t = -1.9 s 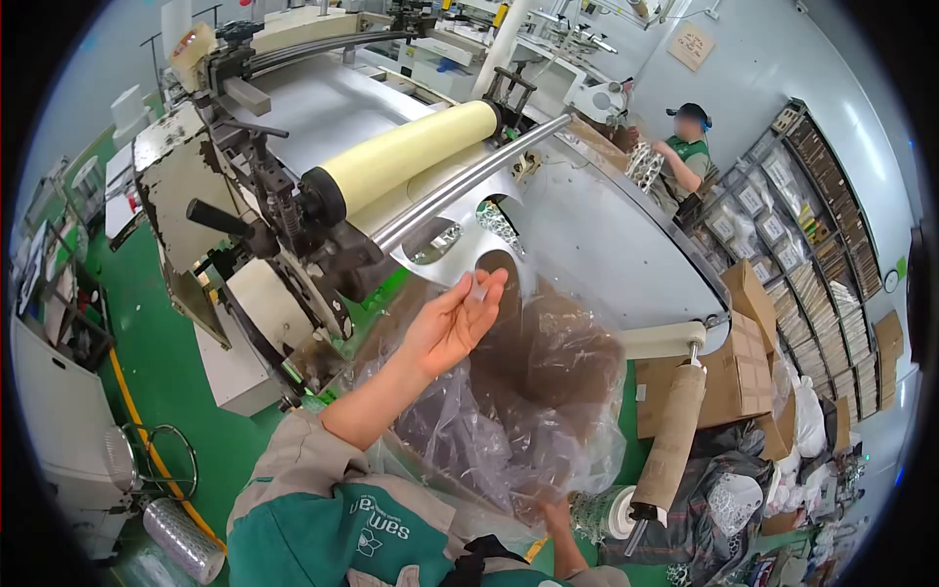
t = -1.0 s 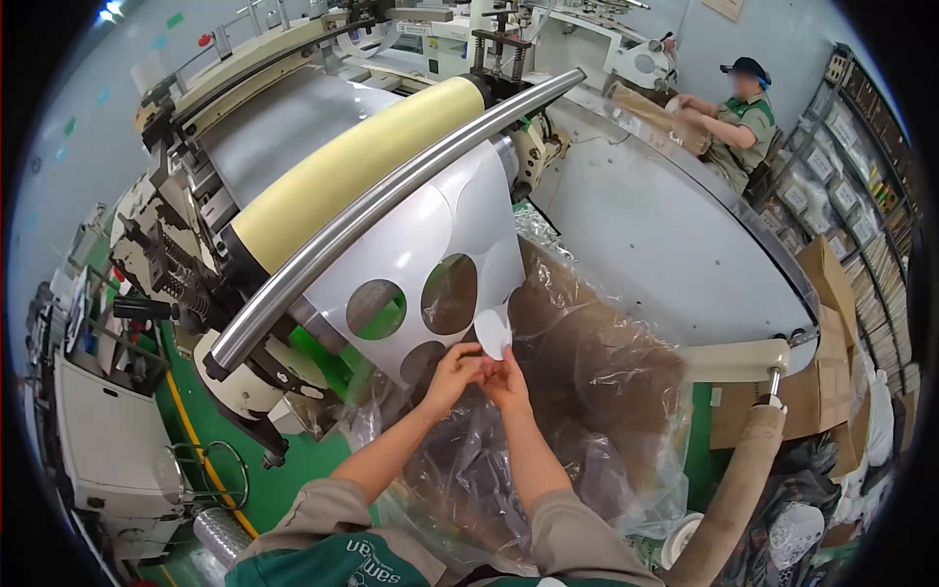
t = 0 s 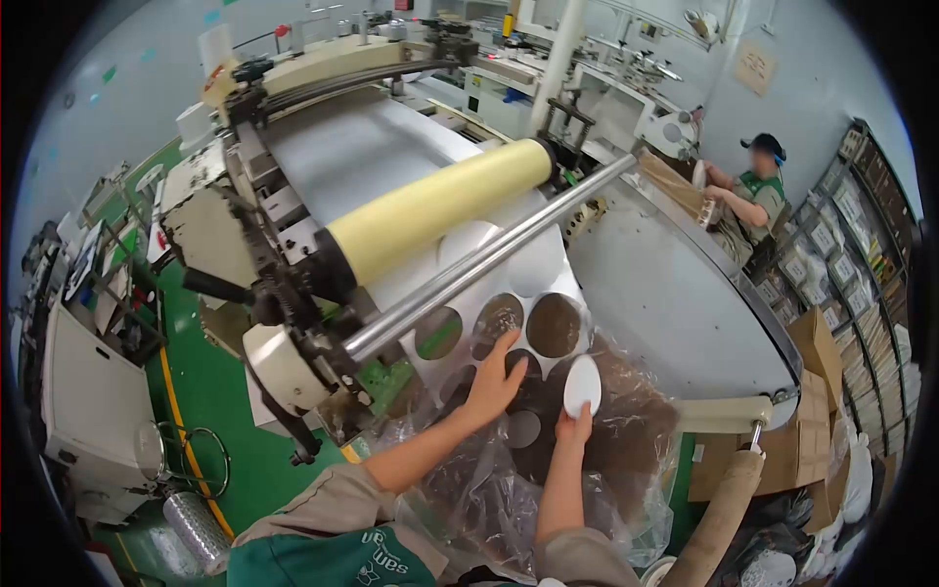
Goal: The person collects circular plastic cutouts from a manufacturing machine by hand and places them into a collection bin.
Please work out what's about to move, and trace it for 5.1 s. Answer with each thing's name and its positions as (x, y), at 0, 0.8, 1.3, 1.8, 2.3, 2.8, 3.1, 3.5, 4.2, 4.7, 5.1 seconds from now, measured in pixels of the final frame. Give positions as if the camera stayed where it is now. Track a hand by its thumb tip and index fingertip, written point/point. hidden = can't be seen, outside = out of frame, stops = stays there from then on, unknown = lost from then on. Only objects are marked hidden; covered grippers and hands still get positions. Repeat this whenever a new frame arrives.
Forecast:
stack of round plastic cutouts: hidden hidden hidden hidden hidden hidden hidden hidden (451, 337) (616, 374) (602, 372)
silver die-cut plastic sheet: (496, 293) (463, 282) (463, 282) (463, 282) (463, 282) (463, 282) (463, 282) (463, 282) (499, 302) (477, 330) (477, 330)
white round plastic cutout: hidden hidden (530, 253) (570, 311) (604, 380) hidden hidden hidden hidden hidden hidden
plastic-lined cardboard box: (536, 455) (519, 436) stops
left hand: (523, 362)/(515, 332) (197, 287)/(180, 277) (226, 387)/(215, 374) (212, 427)/(206, 415) (262, 443)/(258, 432) (190, 250)/(163, 238) (196, 259)/(172, 251) (163, 293)/(161, 282) (425, 357)/(436, 341) (433, 474)/(408, 453) (429, 458)/(389, 431)
right hand: (588, 402)/(585, 396) (408, 489)/(411, 466) (519, 253)/(549, 256) (584, 331)/(577, 325) (624, 404)/(619, 392) (441, 506)/(446, 498) (400, 528)/(392, 519) (449, 509)/(451, 500) (468, 349)/(470, 335) (618, 377)/(624, 370) (606, 382)/(607, 371)

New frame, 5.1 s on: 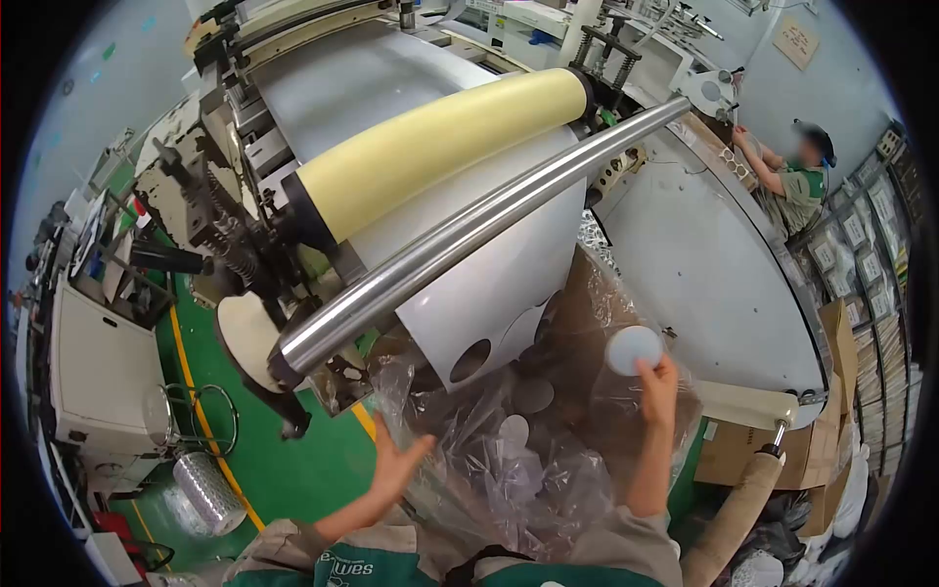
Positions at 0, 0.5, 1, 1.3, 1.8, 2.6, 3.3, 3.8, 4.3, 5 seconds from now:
stack of round plastic cutouts: (634, 351) (488, 371) (589, 387) (522, 362) (519, 339) (596, 351) (574, 350) (619, 383) (621, 253) (654, 315)
silver die-cut plastic sheet: (491, 286) (485, 276) (507, 288) (494, 290) (489, 272) (484, 277) (496, 251) (495, 263) (484, 261) (490, 291)
plastic-lined cardboard box: (536, 418) (560, 435) stops
left hand: (429, 440)/(386, 405) (449, 351)/(433, 338) (459, 342)/(460, 325) (455, 360)/(469, 356) (460, 368)/(471, 337) (454, 316)/(486, 299) (459, 338)/(455, 322) (455, 300)/(484, 282) (534, 269)/(554, 268) (527, 311)/(550, 310)
right hand: (637, 363)/(639, 350) (496, 377)/(502, 321) (583, 395)/(582, 381) (517, 371)/(514, 365) (513, 347)/(510, 335) (590, 363)/(592, 344) (561, 379)/(587, 310) (622, 391)/(620, 373) (632, 256)/(628, 239) (660, 323)/(661, 304)

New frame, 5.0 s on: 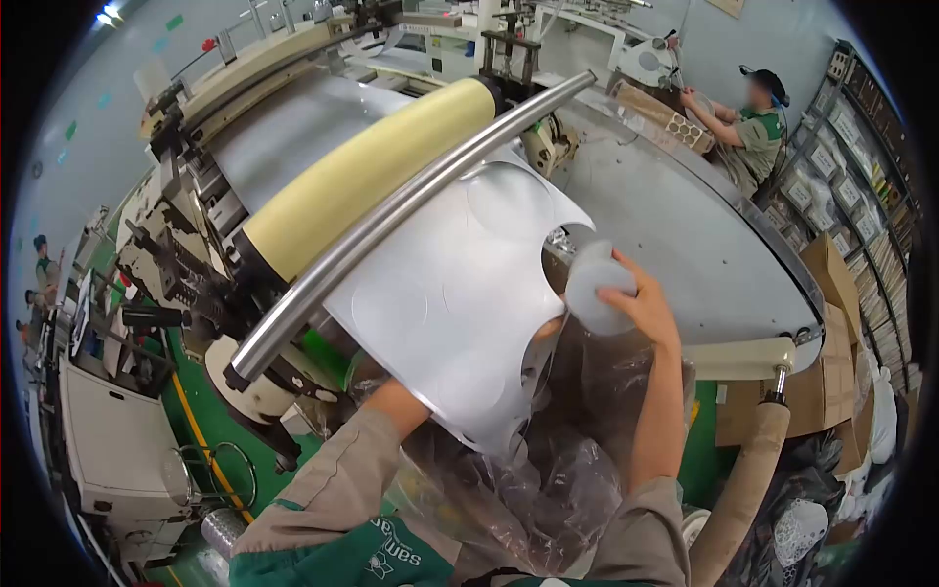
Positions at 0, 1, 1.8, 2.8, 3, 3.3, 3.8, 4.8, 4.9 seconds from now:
stack of round plastic cutouts: (600, 289) (592, 431) (489, 395) (454, 357) (567, 369) (534, 318) (590, 417) (573, 356) (557, 335)
silver die-cut plastic sheet: (448, 301) (454, 296) (438, 280) (443, 275) (441, 271) (426, 272) (457, 293) (438, 272) (428, 281)
left hand: (475, 311)/(502, 306) (478, 413)/(465, 392) (448, 395)/(455, 387) (402, 362)/(424, 354) (390, 346)/(425, 338) (439, 290)/(479, 279) (394, 366)/(414, 350) (389, 324)/(391, 309) (382, 308)/(393, 296)
right hand: (606, 295)/(606, 277) (594, 431)/(591, 422) (506, 402)/(503, 378) (464, 364)/(461, 337) (570, 378)/(568, 363) (536, 331)/(535, 308) (600, 418)/(607, 411) (572, 364)/(568, 348) (557, 344)/(557, 319)

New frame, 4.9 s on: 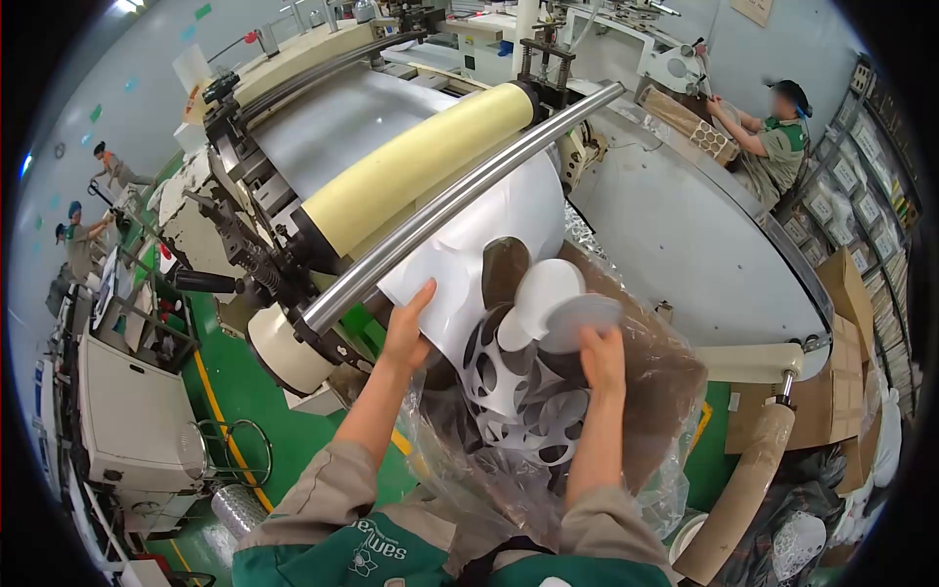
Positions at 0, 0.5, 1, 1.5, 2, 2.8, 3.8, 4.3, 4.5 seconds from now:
stack of round plastic cutouts: (581, 320) (561, 355) (532, 321) (581, 379) (569, 352) (591, 425) (599, 372) (589, 423) (584, 399)
silver die-cut plastic sheet: (469, 264) (473, 264) (476, 263) (473, 274) (470, 268) (483, 272) (483, 268) (498, 281) (483, 282)
left hand: (428, 285)/(437, 276) (475, 355)/(481, 343) (427, 307)/(433, 298) (487, 375)/(484, 374) (437, 305)/(439, 293) (492, 373)/(493, 368) (429, 319)/(449, 310) (470, 297)/(504, 303) (471, 283)/(501, 286)
right hand: (581, 327)/(582, 306) (560, 364)/(563, 328) (549, 325)/(553, 269) (583, 386)/(582, 366) (579, 356)/(596, 298) (596, 434)/(598, 412) (598, 377)/(612, 350) (593, 435)/(601, 423) (589, 414)/(612, 364)

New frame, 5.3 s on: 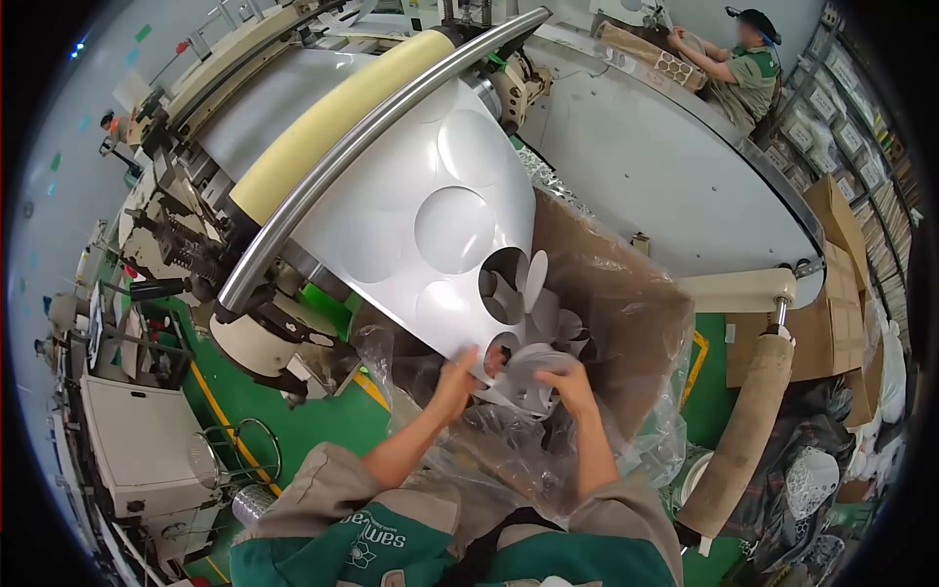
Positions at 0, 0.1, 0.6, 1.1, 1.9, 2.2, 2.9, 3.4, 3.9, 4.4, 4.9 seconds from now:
stack of round plastic cutouts: (540, 370) (581, 374) (569, 350) (572, 330) (557, 306) (486, 300) (525, 230) (502, 263) (457, 318) (424, 254) (476, 240)
silver die-cut plastic sheet: (425, 227) (429, 233) (420, 229) (412, 236) (406, 226) (407, 225) (390, 215) (403, 224) (420, 219) (411, 205) (393, 226)
left hand: (474, 350)/(483, 341) (438, 329)/(433, 318) (423, 305)/(421, 298) (443, 328)/(448, 326) (364, 269)/(370, 267) (387, 296)/(399, 294) (298, 244)/(342, 219) (372, 265)/(395, 238) (440, 339)/(449, 337) (363, 274)/(370, 270) (322, 252)/(374, 221)
right hand: (537, 382)/(538, 366) (576, 376)/(588, 357) (574, 352)/(577, 334) (566, 327)/(558, 312) (561, 310)/(555, 296) (492, 299)/(493, 279) (531, 237)/(530, 214) (537, 278)/(529, 267) (462, 324)/(465, 282) (425, 259)/(430, 239) (488, 235)/(486, 209)

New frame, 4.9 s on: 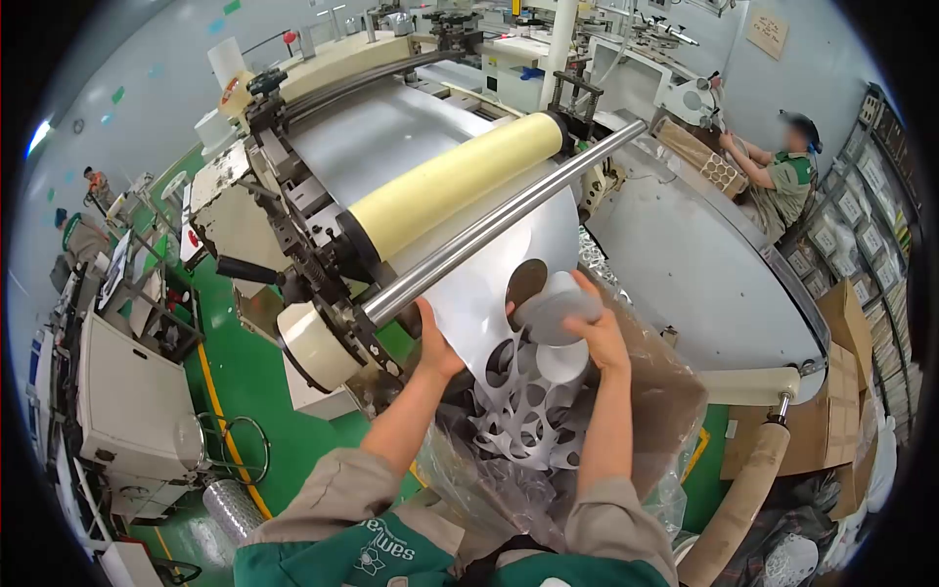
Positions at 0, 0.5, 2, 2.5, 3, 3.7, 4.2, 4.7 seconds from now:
stack of round plastic cutouts: (559, 313) (602, 393) (555, 319) (577, 388) (572, 353) (555, 316) (585, 442) (578, 398)
silver die-cut plastic sheet: (499, 286) (513, 300) (492, 282) (506, 287) (513, 288) (503, 279) (513, 295) (510, 293)
left hand: (430, 291)/(480, 277) (462, 328)/(469, 322) (513, 308)/(531, 294) (487, 364)/(490, 357) (472, 325)/(476, 323) (519, 297)/(549, 301) (456, 310)/(485, 307) (459, 348)/(477, 339)
right hand: (572, 311)/(570, 288) (602, 392)/(608, 388) (561, 319)/(567, 307) (587, 391)/(585, 381) (579, 354)/(580, 340) (565, 322)/(565, 296) (586, 444)/(595, 439) (588, 402)/(585, 394)

